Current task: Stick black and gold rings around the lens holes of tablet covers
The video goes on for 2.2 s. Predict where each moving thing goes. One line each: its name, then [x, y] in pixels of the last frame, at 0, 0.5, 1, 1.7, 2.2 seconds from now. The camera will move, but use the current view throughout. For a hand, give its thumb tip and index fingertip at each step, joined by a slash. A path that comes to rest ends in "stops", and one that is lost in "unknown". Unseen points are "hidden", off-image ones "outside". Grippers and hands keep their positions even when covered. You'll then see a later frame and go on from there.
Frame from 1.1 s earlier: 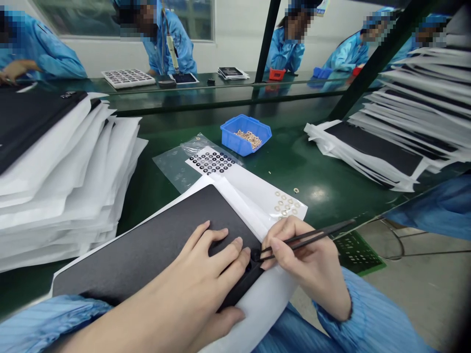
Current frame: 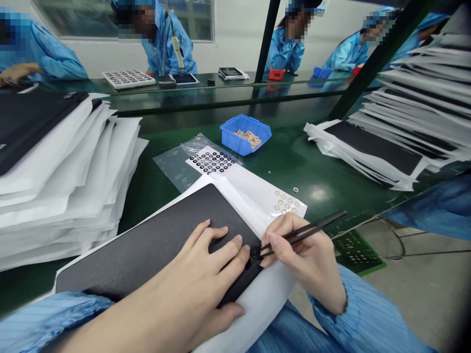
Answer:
black tweezers: [302, 233] [305, 234] [280, 129] [200, 138] [203, 137]
left hand: [242, 302]/[249, 254] [241, 304]/[252, 253] [244, 309]/[249, 253] [242, 312]/[250, 253] [224, 245]/[227, 217]
right hand: [266, 234]/[272, 249] [265, 236]/[271, 250] [263, 128]/[270, 137] [191, 143]/[198, 150] [198, 147]/[207, 158]

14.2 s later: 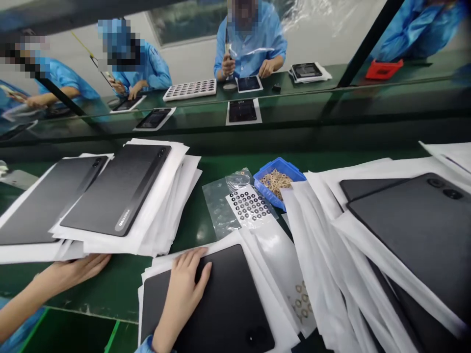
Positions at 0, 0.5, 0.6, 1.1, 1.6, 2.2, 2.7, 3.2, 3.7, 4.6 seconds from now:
black tweezers: hidden hidden hidden hidden outside [322, 314] [322, 310] [278, 346] [275, 337] [274, 342]
small gold ring: hidden hidden hidden hidden hidden hidden hidden [237, 341] [234, 330] [231, 331]
left hand: [207, 265]/[208, 252] [226, 261]/[228, 251] [233, 260]/[235, 249] [257, 283]/[264, 276] [247, 302]/[257, 297] [268, 310]/[277, 310] [269, 310]/[275, 304] [243, 308]/[252, 304] [212, 349]/[236, 341] outside/[236, 347]

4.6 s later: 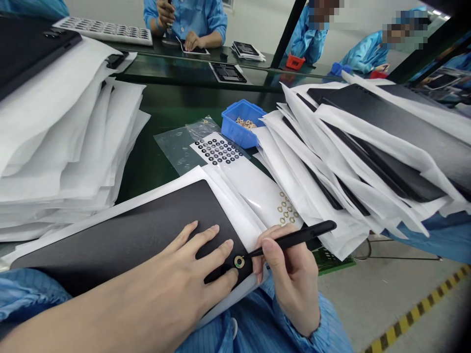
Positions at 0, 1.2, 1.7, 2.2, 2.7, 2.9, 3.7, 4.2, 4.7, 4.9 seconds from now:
black tweezers: [292, 239] [321, 243] [265, 105] [217, 152] [223, 144] [223, 151] [218, 143] [208, 131] [205, 133] [205, 133]
small gold ring: [239, 262] [253, 271] hidden hidden hidden hidden hidden hidden hidden hidden
white sheet of black rings: [217, 150] [217, 150] [217, 150] [217, 150] [217, 150] [217, 150] [210, 152] stops
left hand: [216, 309]/[248, 277] [218, 278]/[238, 268] [201, 240]/[218, 229] [191, 179]/[197, 174] [222, 181]/[219, 176] [221, 180]/[219, 181] [177, 148]/[169, 144] [179, 122]/[174, 122] [193, 127]/[192, 130] [193, 127]/[193, 131]
right hand: [266, 241]/[262, 252] [299, 241]/[289, 245] [254, 106]/[253, 109] [214, 160]/[222, 163] [224, 153]/[221, 147] [218, 155]/[216, 159] [211, 148]/[215, 154] [199, 133]/[203, 134] [197, 132]/[199, 132] [195, 135]/[200, 138]

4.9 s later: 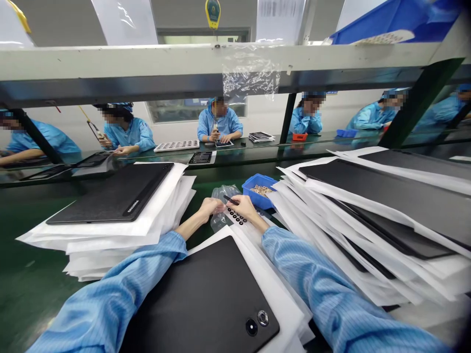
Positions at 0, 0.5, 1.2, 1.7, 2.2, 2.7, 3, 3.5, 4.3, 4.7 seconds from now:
black tweezers: [232, 200] [230, 202] [281, 290] [279, 289] [284, 283] [309, 316] [310, 318] [313, 324] [310, 315] [318, 333]
left hand: [223, 197]/[223, 199] [226, 199]/[224, 200] [234, 291]/[240, 281] [242, 324]/[254, 328] [240, 319]/[262, 325] [245, 338]/[262, 334] [245, 336]/[260, 339] [239, 341]/[262, 340] [244, 343]/[261, 338] [238, 342]/[259, 343]
right hand: [225, 202]/[228, 204] [225, 203]/[230, 206] [269, 316]/[275, 324] [270, 318]/[273, 324] [264, 296]/[276, 312] [274, 309]/[279, 314] [273, 310]/[284, 323] [273, 306]/[283, 325] [271, 304]/[284, 324] [273, 310]/[281, 330]

